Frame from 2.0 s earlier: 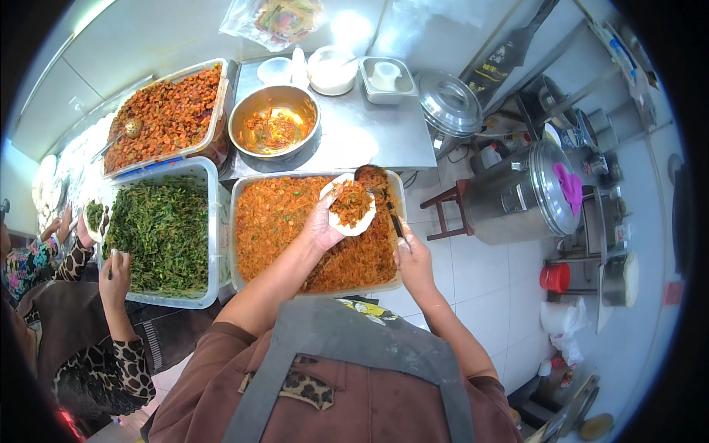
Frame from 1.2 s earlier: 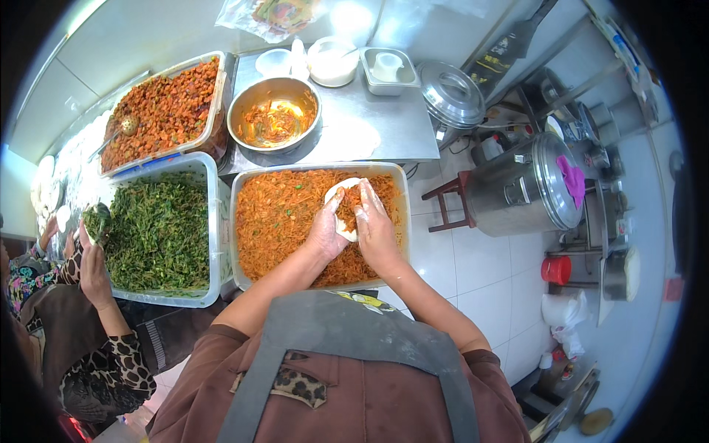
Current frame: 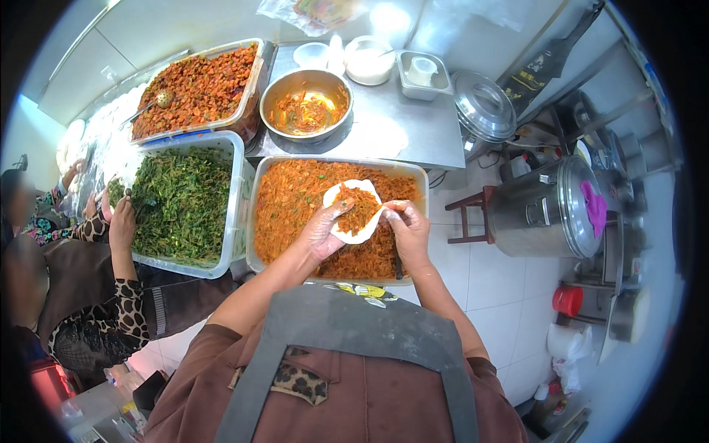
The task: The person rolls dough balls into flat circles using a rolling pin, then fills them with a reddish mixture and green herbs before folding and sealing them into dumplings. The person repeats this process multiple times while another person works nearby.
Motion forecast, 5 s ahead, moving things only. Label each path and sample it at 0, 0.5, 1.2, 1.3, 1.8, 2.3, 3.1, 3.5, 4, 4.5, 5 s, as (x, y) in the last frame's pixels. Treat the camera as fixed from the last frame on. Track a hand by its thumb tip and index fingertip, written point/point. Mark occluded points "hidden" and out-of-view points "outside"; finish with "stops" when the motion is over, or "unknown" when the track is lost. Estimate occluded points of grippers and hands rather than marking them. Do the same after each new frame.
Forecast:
white dough dumpling with reddish filling: (353, 212) (356, 220) (358, 222) (356, 221) (357, 229) stops
left hand: (350, 201)/(359, 188) (358, 214)/(362, 198) (362, 214)/(367, 200) (360, 211)/(366, 199) (359, 221)/(370, 209) (360, 219)/(371, 209) (352, 207)/(370, 208) (351, 221)/(366, 210) (360, 227)/(370, 211) (352, 228)/(369, 209) (351, 216)/(368, 209)
right hand: (387, 214)/(385, 206) (385, 202)/(384, 198) (378, 202)/(374, 194) (378, 204)/(372, 196) (373, 212)/(371, 209) (372, 215)/(371, 210) (375, 210)/(375, 207) (376, 216)/(372, 212) (375, 224)/(372, 219) stops

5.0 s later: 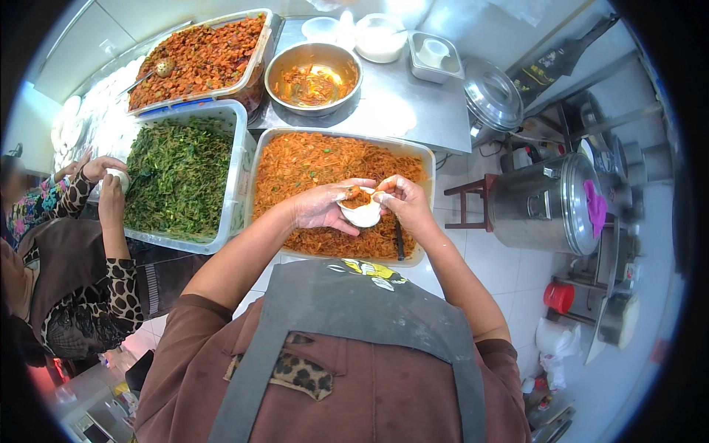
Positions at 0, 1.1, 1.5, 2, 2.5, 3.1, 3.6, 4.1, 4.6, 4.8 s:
white dough dumpling with reddish filling: (360, 207) (360, 215) (355, 207) (360, 195) (364, 199) (361, 187) (368, 166) (376, 152) (363, 154) (361, 161)
left hand: (358, 192)/(374, 187) (361, 202)/(377, 195) (356, 197)/(369, 185) (358, 187)/(371, 174) (365, 187)/(379, 177) (350, 155)/(379, 165) (342, 133)/(382, 139) (342, 116)/(384, 120) (334, 115)/(369, 110) (339, 122)/(377, 128)
right hand: (377, 198)/(376, 194) (371, 205)/(370, 200) (371, 206)/(368, 194) (373, 196)/(374, 184) (379, 196)/(379, 190) (381, 192)/(382, 180) (388, 172)/(388, 162) (396, 163)/(398, 154) (386, 160)/(384, 156) (386, 171)/(387, 162)

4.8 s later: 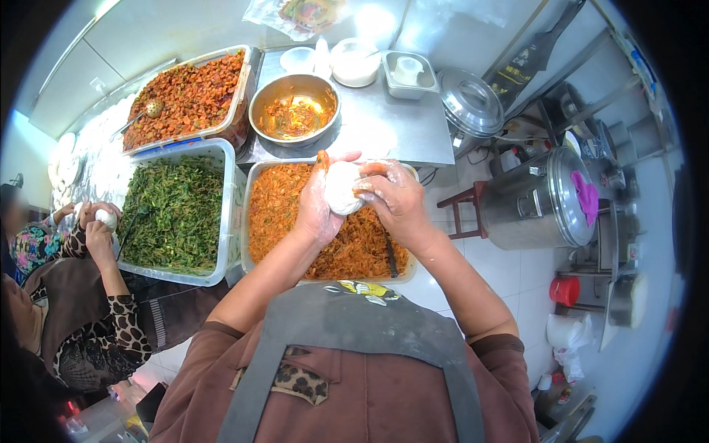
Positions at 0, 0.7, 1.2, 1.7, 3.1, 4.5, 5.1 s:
white dough dumpling with reddish filling: (343, 187) (348, 229) (411, 150) (418, 141) (424, 140) (424, 140) hidden
dark-handled metal ladle: (389, 244) (389, 244) (389, 244) (389, 244) (389, 244) (388, 148) (384, 164)
round steel mixing bowl: (294, 109) (294, 109) (294, 109) (294, 109) (327, 134) (361, 159) (366, 151)
left hand: (317, 153)/(355, 154) (342, 196)/(366, 211) (340, 174)/(340, 170) (297, 224)/(302, 208) (294, 176)/(302, 163) (316, 188)/(327, 174) (318, 163)/(326, 161)
right hand: (366, 195)/(366, 186) (365, 232)/(360, 223) (417, 145)/(419, 140) (426, 135)/(431, 128) (391, 224)/(396, 215) (389, 182)/(391, 153) (414, 195)/(389, 169)

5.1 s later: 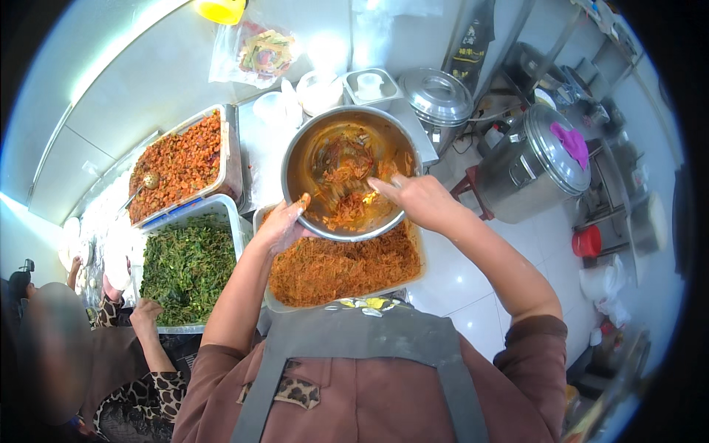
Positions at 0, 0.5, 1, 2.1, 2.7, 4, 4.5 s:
dark-handled metal ladle: (360, 178) (377, 154) (381, 172) (398, 158) (385, 184) (381, 176) (384, 178)
round steel mixing bowl: (350, 173) (359, 174) (360, 172) (354, 171) (367, 166) stops
left hand: (308, 195)/(316, 192) (317, 193)/(321, 190) (322, 197)/(310, 181) (326, 208)/(296, 170) (324, 200)/(305, 157) (318, 189)/(308, 150) (325, 186)/(307, 154)
right hand: (401, 199)/(372, 182) (416, 188)/(394, 157) (418, 201)/(397, 173) (428, 211)/(418, 175) (425, 207)/(400, 182) (423, 207)/(401, 181) (421, 214)/(402, 183)

